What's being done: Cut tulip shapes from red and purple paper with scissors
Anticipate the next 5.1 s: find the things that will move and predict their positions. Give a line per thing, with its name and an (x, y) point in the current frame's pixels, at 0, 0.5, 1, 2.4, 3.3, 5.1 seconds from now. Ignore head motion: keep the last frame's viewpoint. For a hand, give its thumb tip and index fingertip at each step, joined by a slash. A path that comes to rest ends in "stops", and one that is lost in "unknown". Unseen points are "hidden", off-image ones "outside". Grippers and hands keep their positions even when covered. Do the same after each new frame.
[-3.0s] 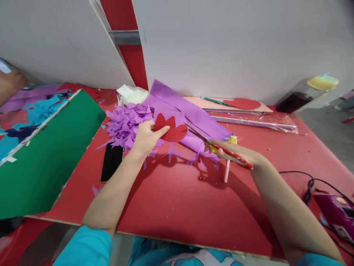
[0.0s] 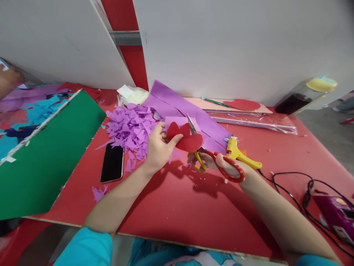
scissors with red and yellow handles: (202, 150) (199, 151) (198, 150) (197, 153) stops
right hand: (216, 154)/(189, 163) (212, 154)/(187, 163) (214, 153)/(190, 164) (210, 155)/(186, 164) (204, 157)/(183, 164) (200, 156)/(191, 169)

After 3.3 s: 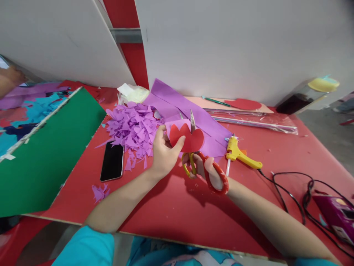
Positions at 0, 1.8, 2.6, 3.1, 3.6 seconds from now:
scissors with red and yellow handles: (197, 152) (196, 153) (197, 153) (206, 148) (215, 144)
red tulip template stacked on purple paper: (186, 138) (186, 138) (186, 138) (186, 139) (190, 161)
left hand: (185, 136)/(175, 130) (184, 136)/(174, 131) (184, 136)/(175, 129) (185, 137)/(177, 126) (190, 162)/(197, 137)
right hand: (205, 156)/(184, 163) (201, 155)/(192, 168) (199, 156)/(194, 170) unknown

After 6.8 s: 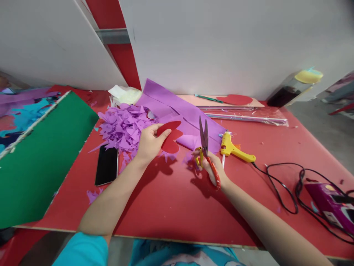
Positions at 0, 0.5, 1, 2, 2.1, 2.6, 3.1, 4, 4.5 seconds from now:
scissors with red and yellow handles: (205, 152) (192, 152) (191, 153) (192, 155) (191, 155) (192, 157) stops
red tulip template stacked on purple paper: (170, 137) (172, 139) (176, 142) (178, 144) stops
left hand: (172, 130)/(171, 128) (171, 130)/(171, 127) (173, 135)/(172, 136) (174, 137)/(172, 140) stops
right hand: (199, 159)/(193, 155) (191, 163)/(182, 156) (192, 160)/(179, 158) (194, 162)/(181, 165) (193, 162)/(181, 165) (192, 161)/(183, 167) stops

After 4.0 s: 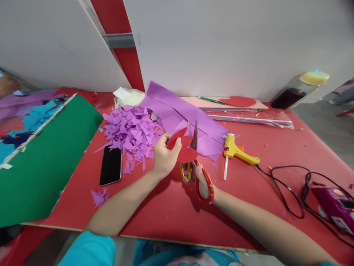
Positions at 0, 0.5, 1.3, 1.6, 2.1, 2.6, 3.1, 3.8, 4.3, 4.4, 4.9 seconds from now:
scissors with red and yellow handles: (195, 161) (195, 160) (194, 158) (194, 157) (192, 156) (192, 156) (190, 156) (191, 155) stops
red tulip template stacked on purple paper: (184, 146) (183, 146) (179, 142) (178, 141) (175, 141) (174, 140) (170, 139) (169, 142) (168, 147) stops
left hand: (178, 138)/(175, 144) (178, 138)/(175, 143) (177, 135)/(176, 138) (176, 134)/(176, 133) (174, 134)/(175, 128) (173, 134)/(172, 127) (170, 132)/(170, 125) (170, 135)/(171, 124) (173, 140)/(174, 132) (175, 141)/(175, 136) (177, 141)/(176, 134)
right hand: (197, 164)/(185, 170) (197, 163)/(185, 169) (196, 161)/(186, 170) (195, 161)/(188, 172) (192, 160)/(190, 174) (189, 160)/(191, 175) (189, 161)/(186, 171) (193, 160)/(185, 167) stops

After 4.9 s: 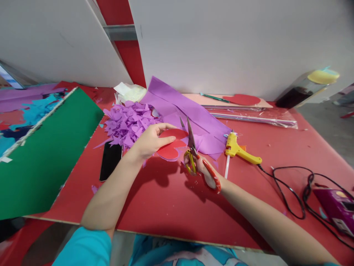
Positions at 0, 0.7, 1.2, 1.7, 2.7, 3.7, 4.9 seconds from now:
scissors with red and yellow handles: (194, 151) (194, 151) (193, 152) (194, 153) (197, 150) (199, 151) (202, 153)
left hand: (179, 138)/(178, 131) (177, 137)/(176, 129) (173, 138)/(176, 130) (169, 139)/(174, 130) (175, 141)/(176, 137) (174, 142)/(176, 140) (173, 145)/(177, 142)
right hand: (197, 158)/(188, 165) (198, 157)/(190, 166) (198, 158)/(195, 169) (198, 157)/(201, 169) (201, 157)/(199, 166) (200, 157)/(207, 165) (204, 159)/(212, 167)

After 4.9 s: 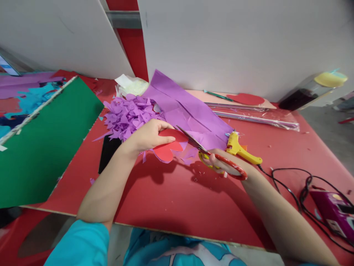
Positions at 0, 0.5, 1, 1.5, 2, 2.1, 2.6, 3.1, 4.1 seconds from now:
scissors with red and yellow handles: (204, 151) (205, 151) (206, 151) (207, 151) (208, 152) (208, 152) (207, 143) (212, 149) (222, 153)
red tulip template stacked on purple paper: (169, 144) (168, 145) (167, 145) (167, 145) (165, 146) (165, 147) (170, 147) (183, 155) (193, 166)
left hand: (175, 140)/(179, 138) (175, 141)/(178, 137) (174, 140)/(176, 133) (172, 140)/(177, 130) (171, 142)/(177, 132) (170, 142)/(177, 132) (175, 141)/(179, 131) (187, 149)/(192, 142) (192, 157)/(201, 161)
right hand: (207, 157)/(213, 165) (201, 159)/(214, 165) (203, 159)/(215, 165) (203, 160)/(216, 165) (205, 160)/(221, 163) (206, 160)/(222, 161) (211, 144)/(207, 162) (199, 158)/(198, 157) (203, 158)/(207, 159)

